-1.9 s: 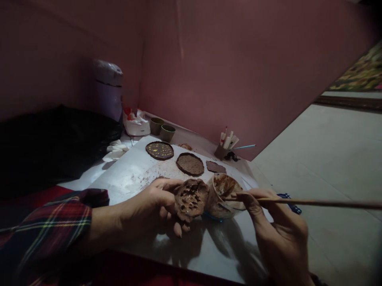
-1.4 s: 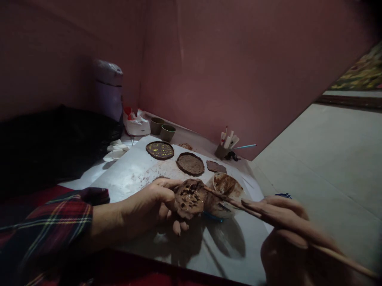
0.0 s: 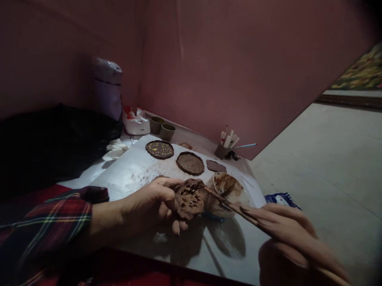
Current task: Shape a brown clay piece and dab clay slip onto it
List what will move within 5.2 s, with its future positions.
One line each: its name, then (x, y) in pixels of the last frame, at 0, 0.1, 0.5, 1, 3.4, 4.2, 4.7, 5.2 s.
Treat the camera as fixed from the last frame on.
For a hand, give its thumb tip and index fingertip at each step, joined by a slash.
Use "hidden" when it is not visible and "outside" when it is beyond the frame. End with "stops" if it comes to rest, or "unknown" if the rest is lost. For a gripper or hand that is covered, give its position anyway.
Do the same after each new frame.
long wooden brush: (281, 238) (283, 235) (306, 191) hidden (247, 235) (278, 179) (289, 183) (285, 191)
right hand: (267, 236)/(255, 221) (272, 235)/(259, 218) (249, 190)/(244, 189) unknown

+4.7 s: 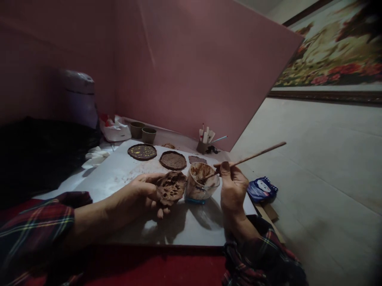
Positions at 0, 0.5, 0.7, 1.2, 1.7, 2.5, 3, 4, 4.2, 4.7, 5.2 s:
long wooden brush: (244, 160) (242, 168) (256, 168) (242, 196) (240, 194) (238, 201) (259, 186) (255, 174) (256, 177) (258, 176) (256, 164)
left hand: (160, 201)/(181, 182) (160, 201)/(183, 182) (159, 202)/(182, 184) (158, 204)/(182, 185) (156, 202)/(182, 184) (158, 203)/(182, 186) (156, 201)/(182, 182) (163, 168)/(180, 174) (161, 167)/(178, 173) (162, 170)/(179, 177) (162, 170)/(179, 177)
right hand: (224, 162)/(217, 166) (238, 159)/(231, 165) (250, 158)/(241, 163) (206, 188)/(202, 187) (207, 186)/(201, 185) (203, 190)/(197, 190) (246, 177)/(239, 186) (212, 177)/(209, 178) (212, 179)/(208, 181) (213, 177)/(208, 180) (226, 171)/(217, 178)

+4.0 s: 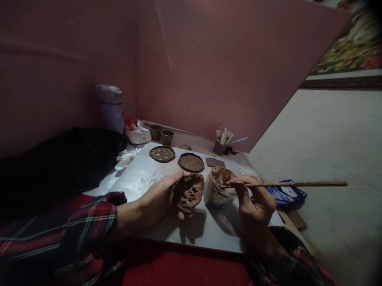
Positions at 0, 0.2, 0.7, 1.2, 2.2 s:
brown textured clay piece: (189, 193) (188, 191) (189, 192) (190, 191) (193, 201)
long wooden brush: (285, 184) (286, 188) (289, 187) (286, 174) (271, 223)
left hand: (186, 173)/(201, 179) (184, 172)/(199, 177) (184, 174)/(201, 181) (185, 174)/(201, 181) (189, 181)/(205, 197)
right hand: (235, 183)/(231, 184) (235, 185)/(231, 187) (236, 183)/(230, 187) (251, 178)/(241, 185) (243, 212)/(231, 207)

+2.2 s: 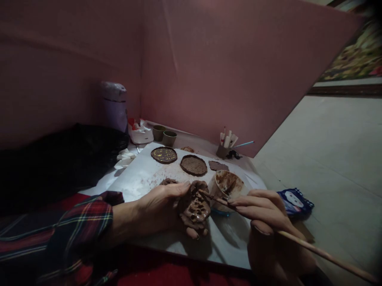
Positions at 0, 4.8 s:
long wooden brush: (289, 236) (281, 214)
left hand: (192, 183)/(209, 202) (195, 201)/(210, 204)
right hand: (254, 220)/(240, 214) (287, 215)/(269, 210)

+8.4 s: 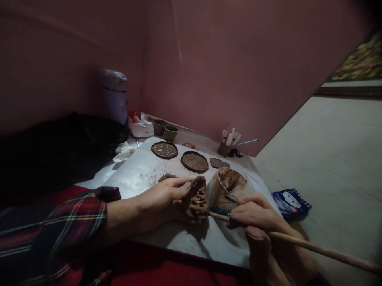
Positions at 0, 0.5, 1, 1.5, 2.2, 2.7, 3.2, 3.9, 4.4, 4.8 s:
long wooden brush: (286, 238) (309, 216) (317, 187) (305, 229) (304, 235) (316, 204) (313, 200) (295, 238) (287, 233) (288, 231)
left hand: (200, 185)/(206, 184) (198, 186)/(206, 183) (197, 184)/(204, 186) (196, 180)/(212, 190) (197, 185)/(213, 198) (194, 183)/(207, 199) (196, 184)/(207, 199) (198, 186)/(207, 196) (198, 188)/(211, 192) (201, 190)/(211, 188)
right hand: (245, 227)/(234, 224) (284, 201)/(275, 200) (267, 179)/(259, 187) (280, 209)/(261, 211) (261, 210)/(245, 212) (273, 185)/(262, 189) (313, 183)/(287, 188) (262, 218)/(245, 227) (252, 210)/(244, 223) (255, 216)/(244, 226)

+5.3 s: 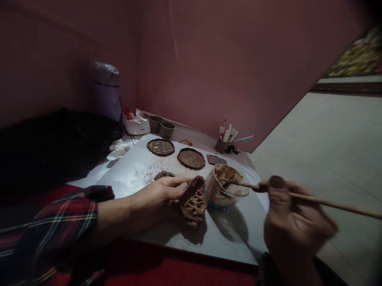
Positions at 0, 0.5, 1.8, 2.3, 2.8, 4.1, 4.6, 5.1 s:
long wooden brush: (303, 198) (303, 197) (289, 220) (310, 184) (291, 216) (308, 191) (308, 211) (298, 221)
left hand: (196, 186)/(206, 188) (195, 185)/(206, 188) (193, 187)/(206, 188) (193, 187)/(206, 185) (194, 186)/(206, 197) (195, 187)/(206, 201) (194, 185)/(213, 202) (191, 183)/(210, 199)
right hand: (272, 184)/(263, 187) (318, 182)/(296, 193) (303, 213)/(277, 221) (250, 181)/(247, 189) (295, 209)/(268, 212) (251, 180)/(250, 184) (326, 209)/(302, 215) (274, 205)/(258, 208)

